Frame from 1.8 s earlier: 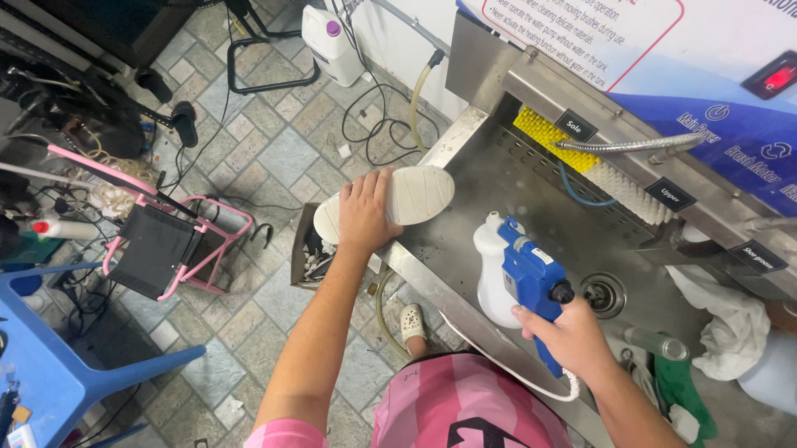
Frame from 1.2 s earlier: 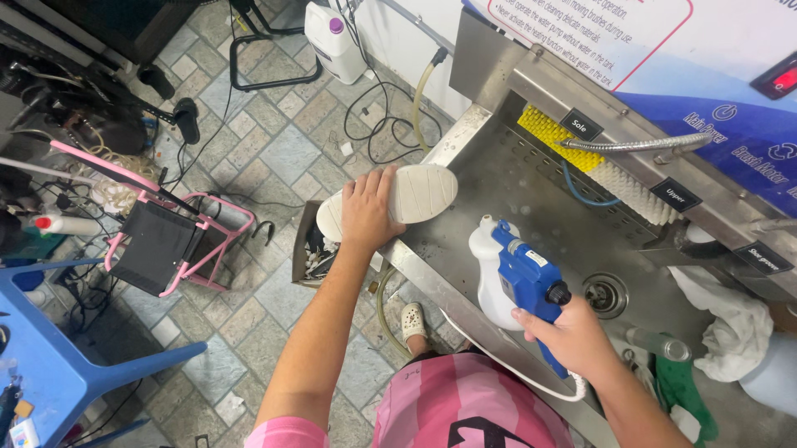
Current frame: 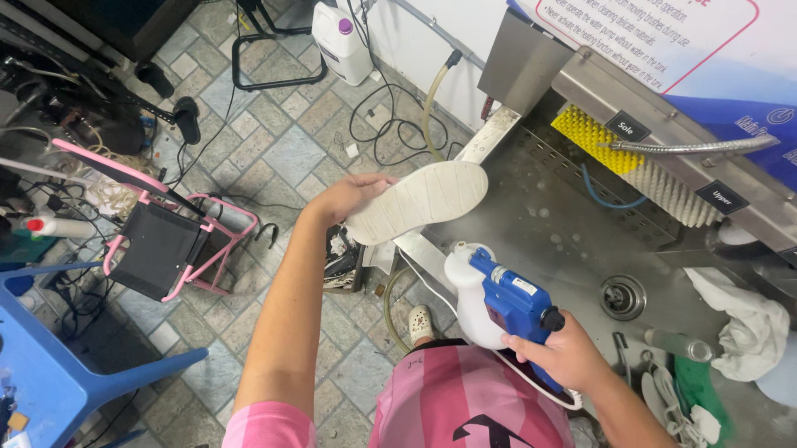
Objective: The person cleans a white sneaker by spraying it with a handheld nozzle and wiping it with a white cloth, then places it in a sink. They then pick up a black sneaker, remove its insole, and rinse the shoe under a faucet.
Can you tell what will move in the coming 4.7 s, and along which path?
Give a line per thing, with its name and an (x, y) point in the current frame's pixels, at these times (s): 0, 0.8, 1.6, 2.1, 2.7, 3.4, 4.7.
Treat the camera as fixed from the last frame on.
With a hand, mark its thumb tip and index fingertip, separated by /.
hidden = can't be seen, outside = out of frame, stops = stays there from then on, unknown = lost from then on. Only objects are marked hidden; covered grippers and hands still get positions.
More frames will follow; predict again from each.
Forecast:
white sneaker: (417, 202) (422, 202) (428, 197) (390, 218) (384, 207) (457, 202) outside
blue spray gun with white bottle: (504, 302) (475, 306) (469, 304) (543, 216) hidden hidden hidden
left hand: (385, 186)/(396, 184) (390, 188)/(399, 180) (390, 185)/(399, 176) (362, 203)/(358, 198) (303, 203)/(327, 187) (408, 153)/(423, 159) outside
right hand: (509, 342)/(516, 342) (482, 348)/(481, 317) (478, 347)/(477, 308) (518, 272)/(516, 248) outside outside outside

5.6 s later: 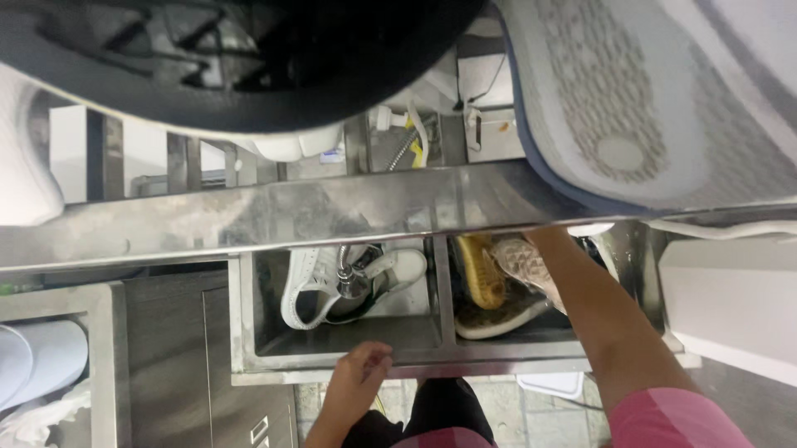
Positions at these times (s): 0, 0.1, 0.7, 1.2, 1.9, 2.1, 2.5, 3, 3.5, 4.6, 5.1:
white sneaker: (588, 231) (587, 221) (512, 219) (524, 200) (523, 218) (506, 221) (344, 327) outside outside outside outside
left hand: (387, 362)/(387, 351) (393, 356)/(392, 344) (373, 382)/(372, 371) (327, 440)/(325, 429) outside outside outside outside outside outside outside
right hand: (508, 205)/(510, 203) (506, 207)/(507, 204) (498, 224)/(497, 214) (540, 210)/(542, 202) (551, 224)/(536, 208) (529, 236)/(530, 221) (389, 339)/(379, 338) outside outside outside outside

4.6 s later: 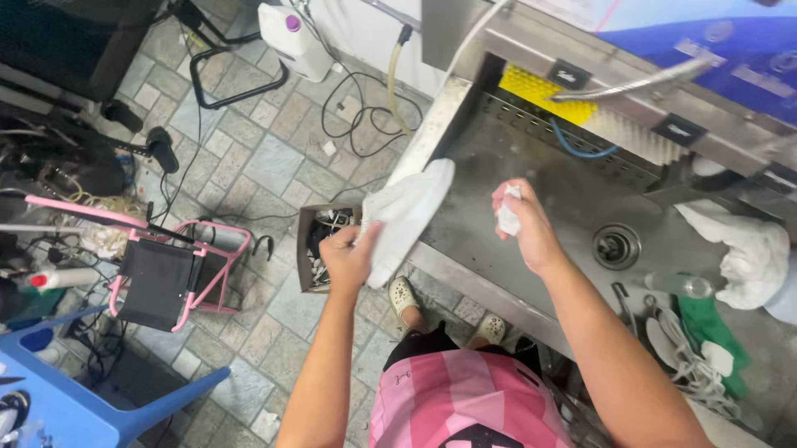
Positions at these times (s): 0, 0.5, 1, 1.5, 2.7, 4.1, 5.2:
white sneaker: (405, 218) (398, 191) (395, 182) (401, 195) (399, 186) (401, 191) (387, 201)
small white cleaning sponge: (509, 212) (422, 159) (385, 199) (431, 156) (390, 202) (384, 216) (421, 136)
left hand: (376, 225)/(371, 233) (375, 208)/(367, 214) (377, 202)/(363, 219) (384, 208)/(366, 225) (381, 200)/(365, 220) (381, 196)/(373, 218) (360, 223)/(358, 230)
right hand: (512, 197)/(501, 198) (426, 177)/(436, 163) (399, 219)/(397, 200) (429, 181)/(430, 168) (403, 219)/(401, 203) (393, 240)/(392, 230) (428, 149)/(430, 132)

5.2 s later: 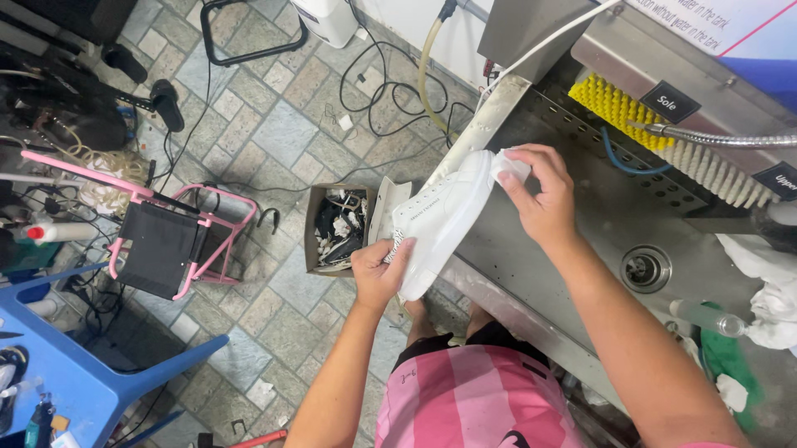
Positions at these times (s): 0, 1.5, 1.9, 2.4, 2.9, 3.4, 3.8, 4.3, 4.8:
white sneaker: (442, 221) (442, 236) (462, 227) (478, 210) (490, 204) (507, 205) stops
small white cleaning sponge: (509, 167) (512, 228) (553, 202) (572, 209) (579, 214) (601, 211) (605, 210) (595, 209) (593, 203)
left hand: (409, 242)/(404, 248) (403, 271)/(385, 281) (400, 275)/(375, 283) (399, 258)/(372, 263) (411, 250)/(385, 251) (426, 246)/(398, 249) (428, 246)/(401, 248) (431, 242)/(403, 250) (432, 238)/(404, 249)
right hand: (505, 175)/(511, 156) (520, 233)/(513, 178) (561, 190)/(533, 136) (531, 235)/(569, 126) (519, 248)/(586, 123) (554, 224)/(610, 125) (566, 214)/(610, 128) (529, 245)/(608, 119) (550, 220)/(601, 119)

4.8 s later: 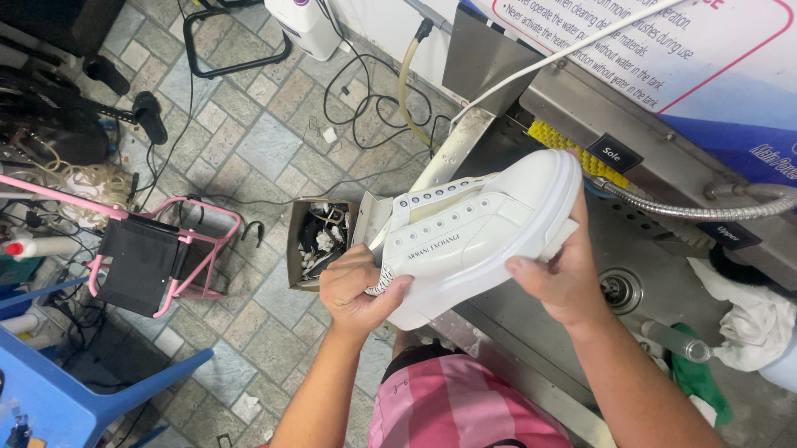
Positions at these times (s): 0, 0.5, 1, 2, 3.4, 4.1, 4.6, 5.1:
white sneaker: (477, 236) (477, 236) (481, 238) (424, 235) (443, 267) (455, 262) (474, 255) (482, 257)
small white cleaning sponge: (560, 239) (565, 227) (571, 229) (473, 223) (463, 259) (467, 282) (499, 245) (495, 268)
left hand: (408, 275)/(381, 285) (410, 274)/(383, 287) (414, 276)/(386, 289) (397, 254)/(385, 268) (441, 244)/(442, 260) (447, 235)/(447, 255) (466, 221)/(462, 249) (470, 215)/(471, 236)
right hand: (519, 257)/(564, 157) (527, 236)/(562, 153) (535, 242)/(563, 153) (460, 236)/(477, 209) (461, 270)/(461, 254) (466, 302)/(461, 288) (486, 273)/(485, 256) (489, 287)/(484, 273)

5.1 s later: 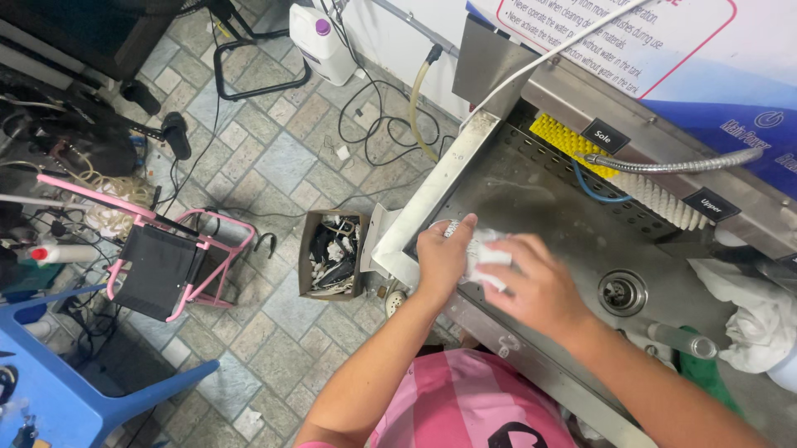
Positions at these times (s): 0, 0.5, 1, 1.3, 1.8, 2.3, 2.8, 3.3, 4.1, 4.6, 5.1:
white sneaker: (481, 255) (461, 208) (421, 235) (421, 225) (422, 237) (424, 231) (423, 233) (423, 234) (423, 227) (427, 224) (431, 220)
small white cleaning sponge: (493, 261) (525, 174) (485, 186) (475, 181) (468, 205) (465, 207) (467, 197) (475, 187) (448, 228) (408, 277) (438, 235)
left hand: (470, 215)/(471, 235) (480, 175)/(477, 172) (459, 188)/(444, 182) (444, 181)/(432, 176) (453, 176)/(441, 175) (449, 171)/(443, 173) (455, 173)/(443, 168) (454, 174)/(444, 173) (409, 283)/(385, 257) (412, 286)/(393, 262) (416, 284)/(398, 263)
right hand: (487, 280)/(482, 265) (528, 195)/(536, 169) (490, 189)/(487, 182) (476, 184)/(477, 177) (464, 215)/(471, 202) (458, 219)/(462, 208) (465, 206)/(464, 193) (468, 193)/(471, 178) (435, 244)/(436, 226) (411, 288)/(404, 274) (425, 260)/(420, 244)

